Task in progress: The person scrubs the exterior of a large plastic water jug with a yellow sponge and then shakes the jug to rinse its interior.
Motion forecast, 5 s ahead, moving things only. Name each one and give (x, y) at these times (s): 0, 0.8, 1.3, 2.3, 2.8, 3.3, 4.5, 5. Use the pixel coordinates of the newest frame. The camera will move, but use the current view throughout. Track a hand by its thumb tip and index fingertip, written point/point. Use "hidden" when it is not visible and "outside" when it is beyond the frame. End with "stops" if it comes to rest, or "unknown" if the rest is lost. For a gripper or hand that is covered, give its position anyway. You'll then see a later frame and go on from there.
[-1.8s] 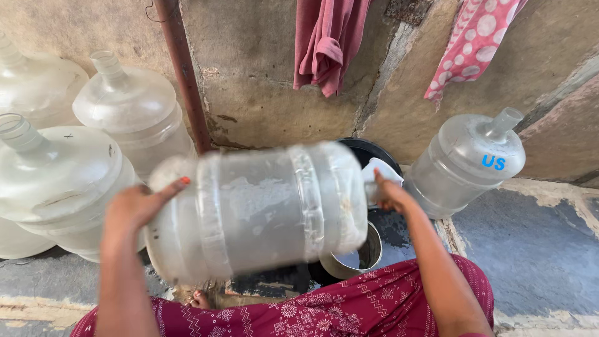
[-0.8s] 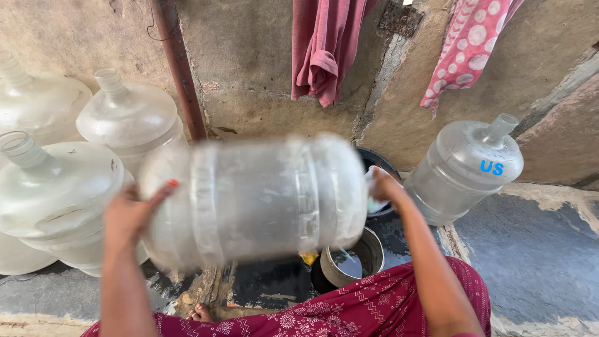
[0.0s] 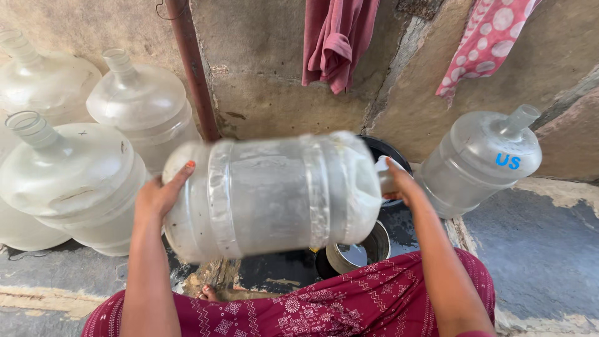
large clear plastic water jug: (273, 197) (263, 209) (273, 113) (291, 117) (272, 199) (278, 111) (298, 124) (283, 185)
left hand: (193, 168)/(172, 176) (184, 174)/(159, 191) (149, 213)/(80, 152) (161, 211)/(109, 148) (200, 178)/(175, 190) (132, 207)/(67, 151) (181, 227)/(111, 159) (194, 174)/(179, 172)
right hand: (388, 161)/(379, 176) (370, 178)/(368, 200) (449, 139)/(416, 144) (447, 140)/(428, 128) (385, 173)/(379, 193) (428, 139)/(415, 123) (473, 145)/(430, 151) (413, 150)/(408, 170)

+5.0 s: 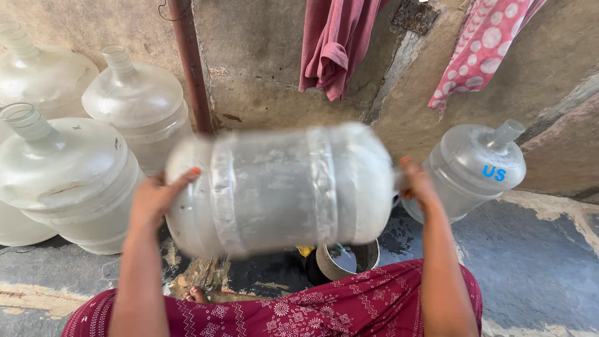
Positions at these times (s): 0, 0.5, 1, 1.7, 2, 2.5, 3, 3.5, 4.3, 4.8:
large clear plastic water jug: (279, 190) (310, 139) (287, 211) (282, 162) (276, 196) (290, 125) (268, 204) (300, 133) (279, 120) (268, 200)
left hand: (191, 178)/(177, 176) (193, 236)/(145, 153) (205, 187)/(186, 191) (194, 165)/(173, 142) (197, 171)/(187, 171) (193, 218)/(108, 150) (192, 176)/(168, 181) (195, 206)/(153, 136) (148, 224)/(90, 147) (195, 173)/(171, 176)
right hand: (406, 158)/(401, 178) (461, 159)/(429, 157) (405, 169)/(405, 188) (414, 155)/(402, 161) (395, 164)/(393, 179) (442, 151)/(419, 142) (379, 193)/(383, 187) (434, 155)/(417, 139) (453, 150)/(418, 142) (383, 179)/(378, 183)

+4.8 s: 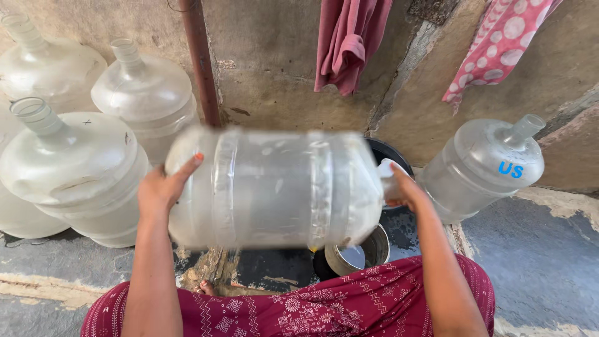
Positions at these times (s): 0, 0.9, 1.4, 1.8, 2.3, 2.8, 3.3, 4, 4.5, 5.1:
large clear plastic water jug: (275, 188) (278, 158) (276, 100) (284, 135) (268, 122) (282, 134) (287, 106) (282, 205) (306, 127) (281, 162)
left hand: (201, 160)/(177, 163) (186, 150)/(162, 140) (103, 187)/(87, 135) (183, 156)/(155, 132) (125, 161)/(115, 126) (183, 160)/(153, 132) (120, 181)/(117, 126) (204, 172)/(180, 175) (200, 197)/(141, 132) (179, 168)/(160, 145)
right hand: (393, 168)/(388, 172) (411, 149)/(396, 178) (452, 138)/(443, 127) (431, 141)/(417, 142) (436, 137)/(408, 144) (430, 145)/(407, 144) (461, 136)/(448, 129) (390, 170)/(389, 189) (469, 148)/(448, 133) (428, 145)/(415, 155)

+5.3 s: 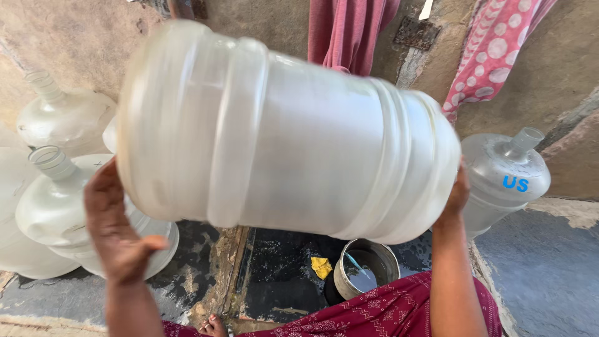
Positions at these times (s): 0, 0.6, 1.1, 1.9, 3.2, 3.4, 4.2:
large clear plastic water jug: (290, 140) (280, 233) (296, 144) (281, 184) (294, 142) (291, 148) (300, 144)
left hand: (162, 241)/(117, 171) (208, 207)/(175, 197) (195, 220)/(135, 158) (201, 184)/(185, 165) (208, 223)/(141, 166) (213, 202)/(167, 161) (200, 221)/(156, 167)
right hand: (462, 162)/(442, 151) (386, 191)/(383, 208) (449, 162)/(432, 152) (408, 169)/(400, 184) (449, 169)/(430, 150) (433, 165)/(413, 158) (447, 162)/(427, 146)

